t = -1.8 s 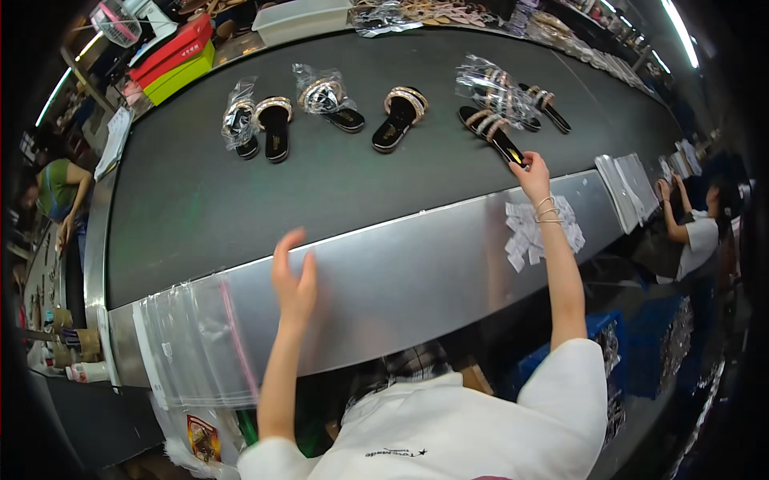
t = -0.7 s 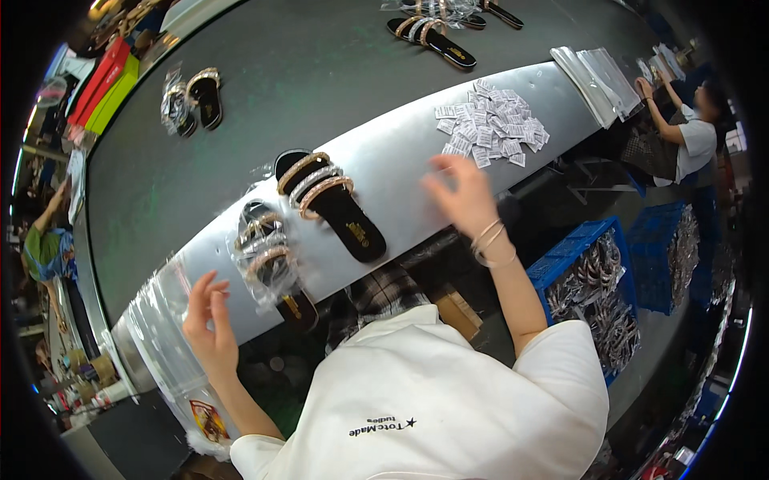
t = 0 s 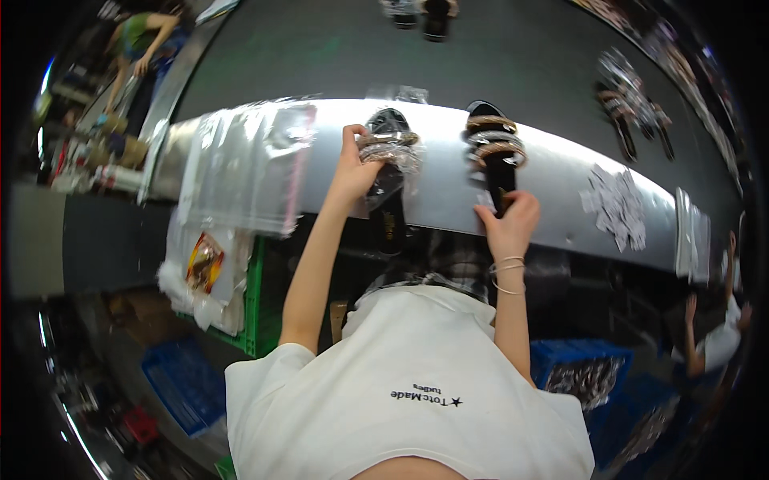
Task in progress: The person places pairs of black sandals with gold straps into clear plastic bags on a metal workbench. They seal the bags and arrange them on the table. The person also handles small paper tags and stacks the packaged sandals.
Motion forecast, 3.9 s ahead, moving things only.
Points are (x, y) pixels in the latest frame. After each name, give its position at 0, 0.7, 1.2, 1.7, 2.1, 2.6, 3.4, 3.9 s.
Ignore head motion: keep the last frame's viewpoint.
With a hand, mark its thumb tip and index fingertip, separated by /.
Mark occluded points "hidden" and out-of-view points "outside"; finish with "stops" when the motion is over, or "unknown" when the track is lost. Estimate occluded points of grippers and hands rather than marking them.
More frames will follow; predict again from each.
plastic-wrapped black sandal: (388, 175) (318, 168) (294, 188) (353, 154) (425, 93) (471, 72) (434, 124) (668, 198)
black sandal with gold straps: (496, 158) (332, 129) (309, 156) (378, 134) (463, 86) (533, 70) (489, 122) (679, 192)
clear plastic bag: (250, 166) (231, 177) (234, 165) (303, 90) (401, 32) (514, 44) (473, 139) (473, 143)
small white paper tag: (484, 200) (357, 171) (324, 185) (373, 168) (446, 140) (513, 109) hidden hidden
left hand: (388, 156)/(369, 134) (267, 153)/(268, 141) (239, 140)/(242, 139) (330, 126)/(329, 122) (423, 100)/(433, 99) (469, 211)/(497, 202) (462, 177)/(433, 157) (400, 190)/(410, 203)
right hand: (482, 208)/(512, 196) (359, 181)/(376, 148) (327, 195)/(341, 173) (373, 180)/(390, 149) (442, 153)/(466, 127) (505, 120)/(521, 110) (477, 163)/(505, 123) (404, 212)/(410, 206)

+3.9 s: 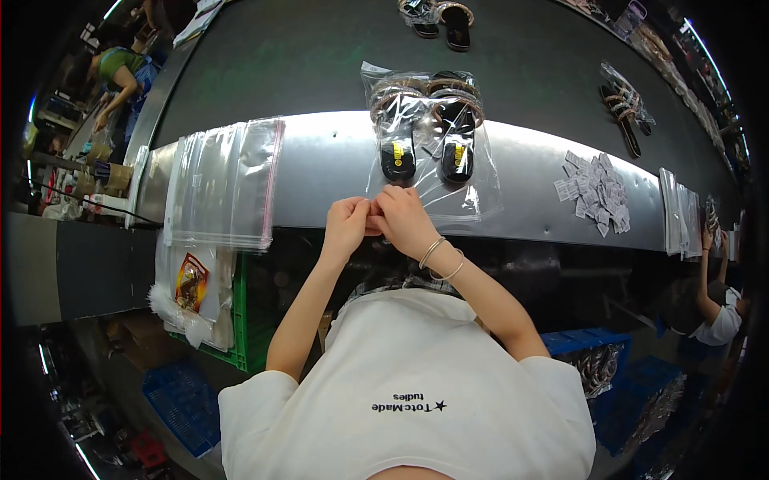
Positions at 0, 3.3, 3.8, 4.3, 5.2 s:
plastic-wrapped black sandal: (419, 16) (456, 13) (455, 15) (471, 25) (272, 180)
black sandal with gold straps: (455, 25) (481, 10) (474, 11) outside (294, 140)
clear plastic bag: (429, 144) (652, 194) stops
clear plastic bag: (225, 184) (225, 184) (225, 184) (225, 184) (210, 201)
small white paper tag: hidden (471, 24) (460, 19) (481, 14) (321, 177)
left hand: (367, 198)/(379, 210) outside/(421, 33) unknown
right hand: (373, 219)/(378, 213) (474, 20)/(472, 25) (463, 15)/(466, 19) (482, 11)/(482, 11) (323, 175)/(337, 152)

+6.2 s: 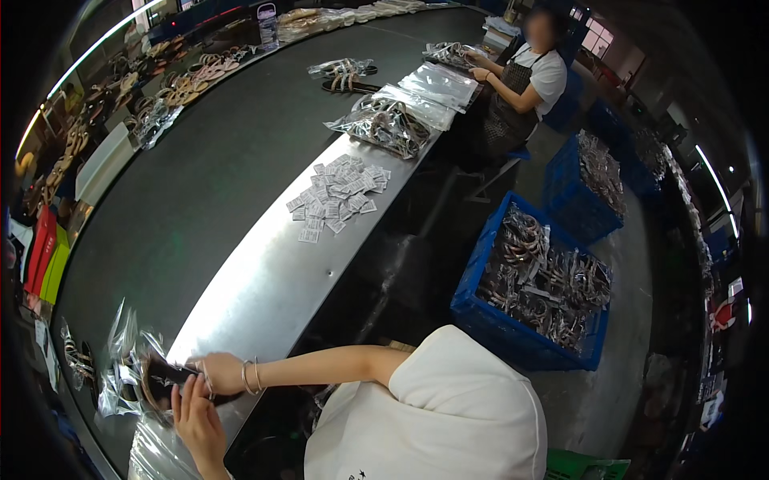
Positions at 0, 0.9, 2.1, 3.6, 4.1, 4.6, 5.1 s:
plastic-wrapped black sandal: (135, 386) (171, 331) (201, 346) (307, 222) (400, 131) (376, 121) (376, 121)
black sandal with gold straps: (172, 379) (182, 285) (220, 304) (288, 157) (410, 108) (380, 101) (380, 101)
clear plastic bag: (130, 366) (189, 313) (216, 334) (296, 184) (403, 122) (377, 112) (377, 112)
left hand: (199, 404)/(194, 391) (222, 366)/(217, 351) (245, 407)/(261, 403) (205, 314)/(176, 291) (264, 366)/(243, 347) (263, 361)/(242, 344) (152, 359)/(138, 351)
right hand: (192, 394)/(192, 370) (200, 308)/(207, 297) (369, 336)/(362, 329) (368, 143)/(371, 142) (429, 117)/(439, 128) (318, 169)/(327, 157) (338, 155)/(341, 152)

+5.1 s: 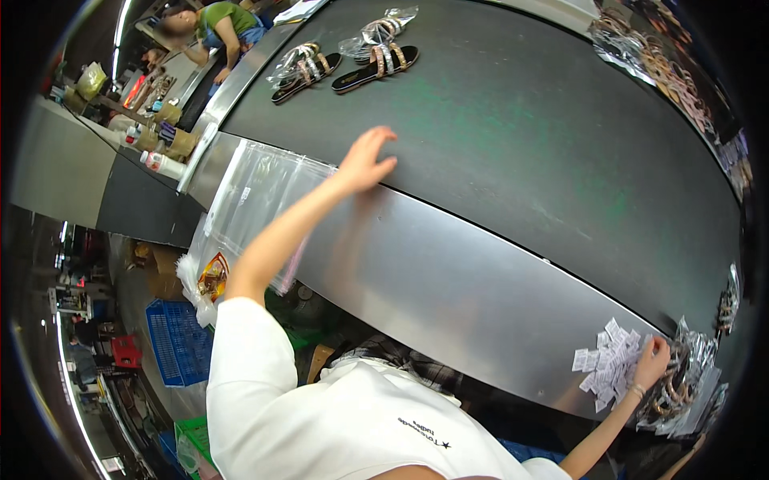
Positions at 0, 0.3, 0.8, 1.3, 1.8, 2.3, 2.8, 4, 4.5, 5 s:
black sandal with gold straps: (377, 67) (382, 68) (426, 103) (494, 242) (494, 241) (497, 293) (405, 235) (304, 234) (374, 245) (477, 225)
plastic-wrapped black sandal: (379, 34) (379, 34) (379, 34) (380, 49) (406, 72) (407, 280) (376, 244) (302, 260) (366, 272) (427, 227)
clear plastic bag: (267, 210) (267, 210) (267, 210) (267, 210) (267, 210) (267, 210) (267, 210) (222, 229) (271, 219) (448, 215)
small white paper tag: hidden (642, 349) (509, 281) (465, 254) (464, 266) (464, 336) (355, 306) (288, 267) (357, 289) (445, 300)
left hand: (391, 161)/(392, 138) (364, 98)/(353, 73) (419, 136)/(393, 129) (380, 56)/(375, 51) (373, 48)/(390, 47) (383, 252)/(388, 215) (371, 221)/(352, 203) (258, 217)/(260, 212) (340, 241)/(344, 238) (396, 294)/(397, 279)
right hand: (652, 340)/(654, 340) (647, 360)/(649, 352) (521, 311)/(516, 306) (472, 292)/(473, 288) (473, 283)/(475, 278) (493, 320)/(491, 318) (402, 286)/(418, 270) (321, 255)/(340, 254) (392, 269)/(408, 263) (472, 273)/(476, 261)

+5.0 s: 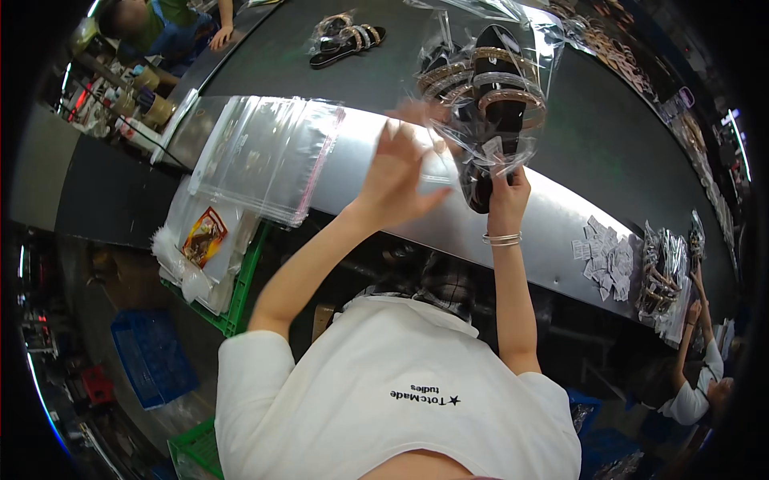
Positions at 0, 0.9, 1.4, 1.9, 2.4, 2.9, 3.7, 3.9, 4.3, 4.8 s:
black sandal with gold straps: (501, 102) (479, 162) (477, 166) (477, 166) (483, 191) (539, 236) (670, 285) (654, 253) (676, 272) (676, 272)
plastic-wrapped black sandal: (454, 120) (430, 170) (425, 162) (425, 162) (421, 180) (472, 218) (649, 280) (635, 251) (665, 266) (665, 266)
clear plastic bag: (487, 90) (453, 180) (452, 171) (449, 181) (449, 190) (506, 222) (657, 279) (641, 249) (669, 267) (669, 267)
small white paper tag: (494, 150) (479, 171) (477, 165) (477, 165) (486, 183) (547, 243) hidden hidden hidden hidden
left hand: (441, 170)/(444, 153) (444, 226)/(448, 204) (403, 223)/(410, 230) (379, 232)/(389, 234) (378, 247)/(383, 242) (426, 261)/(428, 266) (481, 251)/(493, 225) unknown
right hand: (491, 155)/(488, 151) (460, 199)/(490, 180) (423, 235)/(431, 224) (512, 346)/(517, 342) (494, 269)/(493, 263) (533, 303)/(517, 274) (665, 309)/(659, 311) (663, 298)/(659, 303) (609, 292)/(618, 297) (591, 274)/(602, 277)

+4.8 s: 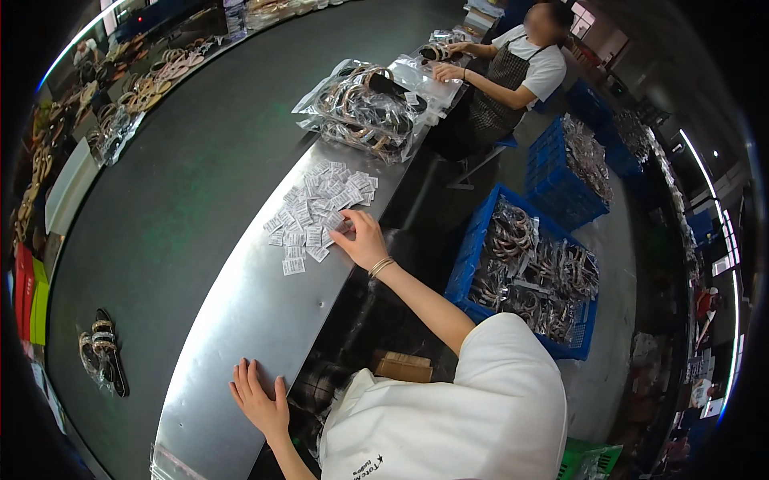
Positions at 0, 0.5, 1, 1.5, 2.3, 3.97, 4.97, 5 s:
small white paper tag: (335, 222) (321, 231) (280, 313) (281, 316) stops
right hand: (334, 234)/(343, 216) (314, 245)/(315, 236) (286, 313)/(287, 311) (287, 313)/(274, 313) (288, 314)/(276, 318) stops

